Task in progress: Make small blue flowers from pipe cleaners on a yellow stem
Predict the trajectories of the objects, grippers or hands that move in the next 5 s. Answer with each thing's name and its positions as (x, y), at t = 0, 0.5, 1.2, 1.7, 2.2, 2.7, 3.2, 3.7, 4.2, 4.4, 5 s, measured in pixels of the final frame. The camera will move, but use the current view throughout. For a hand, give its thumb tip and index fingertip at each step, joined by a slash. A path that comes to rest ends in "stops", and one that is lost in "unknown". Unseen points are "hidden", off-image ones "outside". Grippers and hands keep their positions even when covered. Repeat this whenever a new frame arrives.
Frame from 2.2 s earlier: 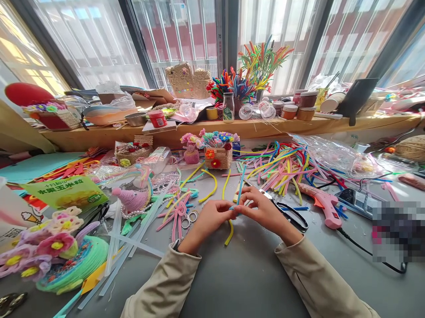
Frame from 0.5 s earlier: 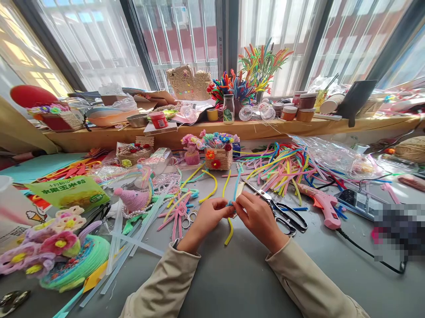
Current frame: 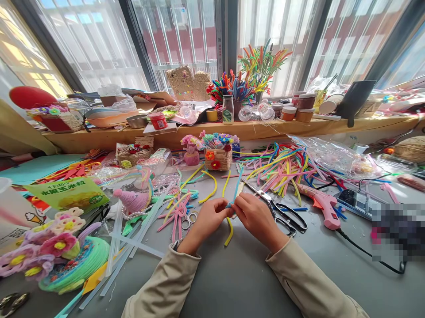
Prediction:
blue pipe cleaner flower: (231, 204) (230, 202) (229, 207) (228, 208) (227, 208) (227, 208) (228, 220) stops
small silver scissors: (187, 216) (187, 216) (194, 221) (191, 218) (187, 198) (186, 195) (213, 184) (236, 191) (232, 193) (233, 194) (240, 201)
left hand: (235, 209)/(232, 216) (232, 208)/(232, 199) (187, 217)/(192, 216) (183, 204)/(189, 206) (184, 189)/(184, 186) (182, 189)/(182, 188) (212, 183)/(213, 181) (226, 199)/(231, 188) (230, 198)/(231, 205) (229, 198)/(230, 207) (229, 202)/(224, 211)
right hand: (234, 205)/(236, 211) (235, 204)/(237, 208) (233, 207)/(235, 210) (232, 208)/(235, 213) (233, 208)/(235, 213) (233, 207)/(235, 213) (234, 201)/(230, 211) (239, 194)/(237, 200) (242, 191)/(235, 199) (240, 195)/(234, 199) (239, 198)/(242, 205)

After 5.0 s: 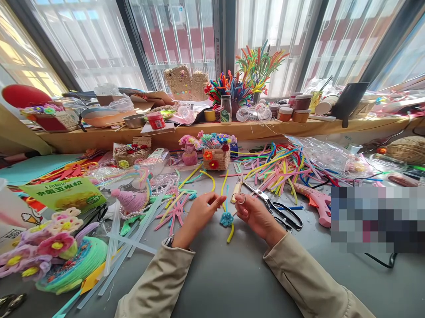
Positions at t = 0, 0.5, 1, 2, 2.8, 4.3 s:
blue pipe cleaner flower: (226, 218) (224, 203) (215, 191) (216, 192) (215, 189) (214, 187)
small silver scissors: (238, 200) (239, 196) (228, 202) (224, 207) stops
left hand: (227, 201)/(222, 209) (227, 205)/(222, 205) (217, 193)/(214, 194) (217, 193)/(212, 197) (216, 192)/(217, 188) (214, 190)/(213, 187)
right hand: (236, 197)/(239, 204) (236, 195)/(233, 201) (222, 209)/(228, 218) (218, 217)/(231, 225) (217, 217)/(230, 224) (220, 213)/(234, 222)

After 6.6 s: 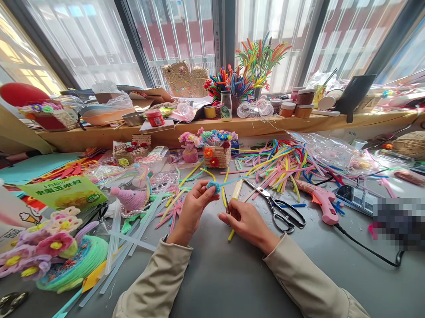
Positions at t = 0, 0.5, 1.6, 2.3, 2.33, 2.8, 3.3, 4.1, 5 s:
blue pipe cleaner flower: (214, 186) (215, 188) (218, 189) (222, 192) (222, 192) (215, 187) (216, 188) (215, 187) (219, 191)
small silver scissors: (226, 204) (225, 205) (239, 192) (239, 194) (239, 194) (231, 200) (226, 205) stops
left hand: (215, 189)/(213, 184) (217, 189)/(215, 186) (220, 192)/(218, 186) (224, 195)/(222, 190) (224, 195)/(222, 190) (216, 190)/(216, 187) (217, 190)/(215, 186) (216, 190)/(214, 186) (220, 192)/(219, 191)
right hand: (219, 216)/(230, 220) (218, 218)/(230, 221) (229, 200)/(231, 205) (231, 198)/(230, 201) (232, 198)/(231, 201) (223, 208)/(235, 217) (218, 217)/(230, 220) (219, 214)/(235, 221) (218, 218)/(229, 219)

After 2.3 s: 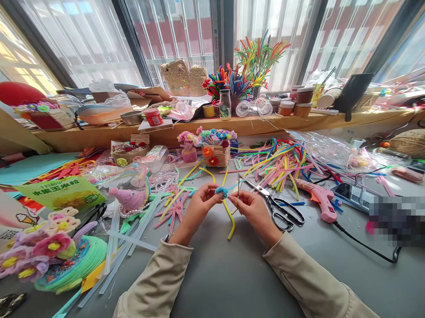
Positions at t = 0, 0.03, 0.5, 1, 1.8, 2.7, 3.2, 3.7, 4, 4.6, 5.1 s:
blue pipe cleaner flower: (221, 191) (221, 191) (214, 187) (215, 187) (214, 186) (218, 190) stops
small silver scissors: (238, 193) (238, 193) (230, 199) (225, 204) stops
left hand: (224, 194)/(222, 190) (223, 194)/(221, 189) (216, 189)/(215, 186) (216, 189)/(214, 186) (215, 189)/(213, 185) (219, 191)/(218, 190) (216, 190)/(215, 187) (219, 191)/(217, 187) (218, 190)/(216, 188) (217, 190)/(214, 188) (219, 191)/(215, 192)
right hand: (231, 197)/(230, 200) (231, 197)/(230, 200) (223, 207)/(235, 216) (217, 216)/(229, 219) (219, 213)/(234, 220) (218, 217)/(229, 218) (220, 211)/(235, 218) (218, 215)/(230, 217) stops

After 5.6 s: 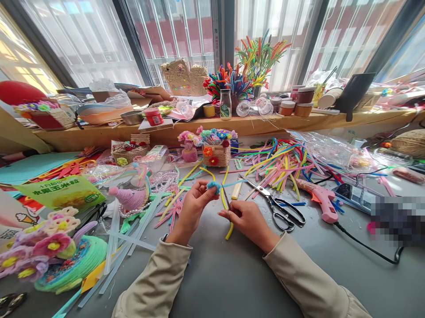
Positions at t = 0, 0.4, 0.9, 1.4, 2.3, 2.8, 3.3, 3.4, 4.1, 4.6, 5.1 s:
blue pipe cleaner flower: (214, 186) (216, 187) (216, 188) (214, 186) (208, 188) (217, 193) (217, 193) (217, 192) (224, 202) stops
small silver scissors: (227, 201) (225, 204) (225, 205) (228, 200) (236, 195) (225, 207) (225, 205) (226, 205) (242, 190) stops
left hand: (217, 189)/(213, 186) (218, 190)/(217, 186) (219, 191)/(217, 187) (216, 189)/(214, 184) (209, 185)/(209, 185) (218, 191)/(216, 193) (218, 191)/(215, 194) (217, 190)/(214, 192) (228, 199)/(225, 197) (228, 201)/(228, 201) (229, 200)/(224, 201)
right hand: (220, 212)/(234, 220) (218, 216)/(231, 219) (218, 216)/(232, 220) (221, 210)/(238, 218) (228, 202)/(232, 217) (217, 220)/(227, 224) (219, 215)/(234, 222) (220, 213)/(234, 221) (230, 198)/(231, 203) stops

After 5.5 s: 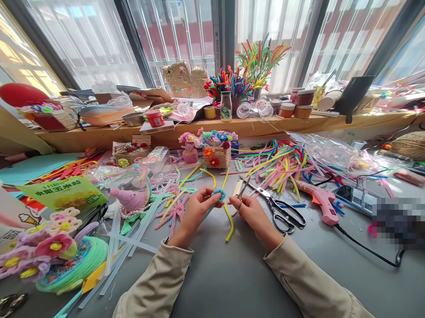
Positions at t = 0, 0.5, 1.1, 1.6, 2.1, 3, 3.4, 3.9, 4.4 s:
small silver scissors: (242, 191) (225, 208) (224, 206) (226, 206) (225, 205) (225, 205) (227, 202) (226, 207) (227, 200)
left hand: (222, 196)/(220, 195) (216, 191)/(213, 190) (216, 192)/(213, 191) (218, 193)/(215, 192) (218, 192)/(215, 191) (217, 191)/(215, 190) (217, 191)/(214, 187) (218, 192)/(215, 195) (217, 190)/(214, 192)
right hand: (230, 197)/(229, 206) (217, 219)/(226, 224) (217, 217)/(230, 224) (218, 215)/(231, 225) (217, 216)/(230, 223) (217, 216)/(232, 224) (220, 213)/(234, 223) (218, 218)/(232, 225) (222, 209)/(235, 222)

